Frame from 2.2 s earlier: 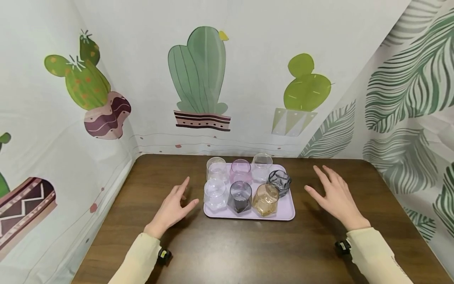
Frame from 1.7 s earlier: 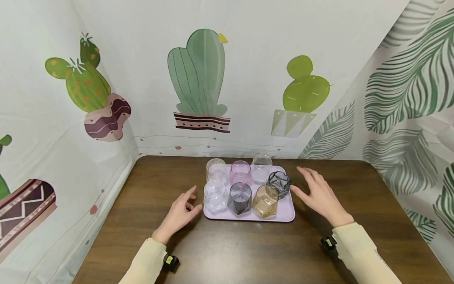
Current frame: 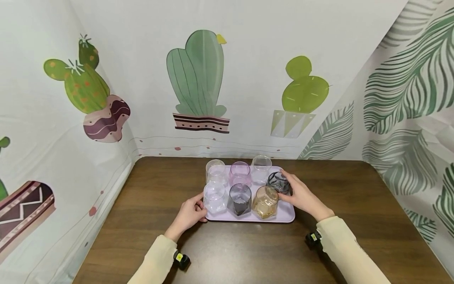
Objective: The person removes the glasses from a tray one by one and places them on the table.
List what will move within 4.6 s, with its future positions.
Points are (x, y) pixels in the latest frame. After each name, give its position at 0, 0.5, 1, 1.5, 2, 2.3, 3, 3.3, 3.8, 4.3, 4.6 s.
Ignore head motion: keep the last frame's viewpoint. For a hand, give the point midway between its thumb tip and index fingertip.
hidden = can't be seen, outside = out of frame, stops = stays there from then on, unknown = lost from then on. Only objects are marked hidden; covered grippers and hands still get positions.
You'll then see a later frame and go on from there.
dark faceted glass: (279, 185) (279, 184) (284, 180) (296, 177) (309, 174) (313, 170) (308, 165) (302, 162) stops
right hand: (281, 183) (282, 183) (288, 179) (300, 175) (313, 171) (318, 167) (313, 161) (306, 159) stops

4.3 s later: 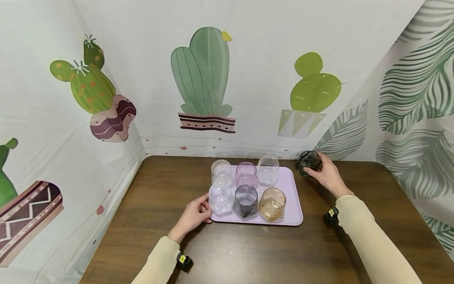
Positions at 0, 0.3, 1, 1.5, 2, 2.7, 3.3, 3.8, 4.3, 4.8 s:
amber faceted glass: (272, 204) (272, 204) (272, 204) (272, 204) (272, 204) (272, 204) (272, 204) (276, 206) (287, 204) (303, 204)
right hand: (314, 160) (315, 159) (318, 163) (308, 176) (293, 193) (278, 202) (274, 202) (278, 204) (290, 202) (304, 201)

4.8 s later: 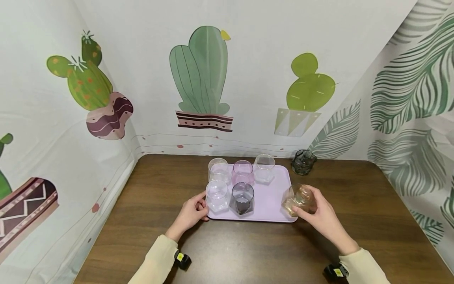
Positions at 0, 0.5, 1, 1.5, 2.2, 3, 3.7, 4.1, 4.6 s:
amber faceted glass: (299, 201) (310, 200) (316, 197) (324, 192) (329, 184) (332, 173) (332, 165) (330, 162) (329, 163)
right hand: (300, 198) (312, 197) (320, 194) (327, 189) (332, 180) (337, 169) (337, 160) stops

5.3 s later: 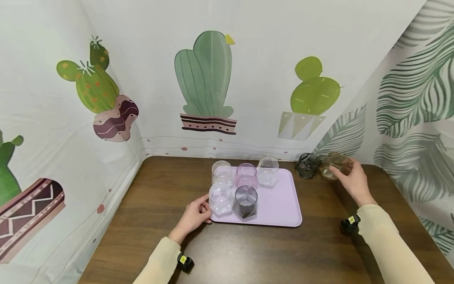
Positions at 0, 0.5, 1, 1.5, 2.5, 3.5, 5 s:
clear faceted glass: (267, 172) (267, 172) (267, 172) (267, 172) (267, 172) (268, 172) (282, 179)
right hand: (344, 162) (352, 166) (344, 174) (324, 175) (285, 169) (269, 165) (283, 173)

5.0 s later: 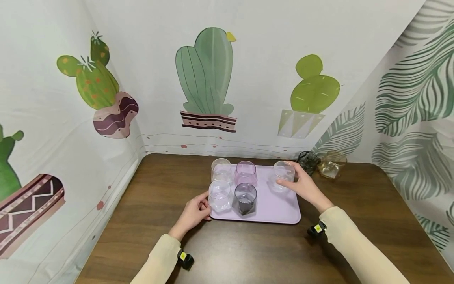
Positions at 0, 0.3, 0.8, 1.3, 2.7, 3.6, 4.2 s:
clear faceted glass: (282, 177) (288, 178) (300, 181) (316, 183) (353, 185) (364, 179) (361, 169)
right hand: (283, 171) (290, 173) (303, 177) (319, 179) (358, 182) (371, 175) (368, 163)

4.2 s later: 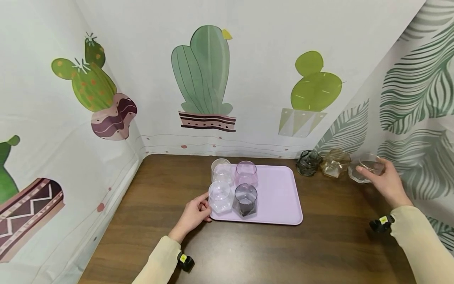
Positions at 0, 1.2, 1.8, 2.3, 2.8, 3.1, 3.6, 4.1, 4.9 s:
right hand: (373, 162) (368, 159) (372, 166) (380, 175) (365, 181) (344, 184) (307, 187) (286, 190) (256, 197)

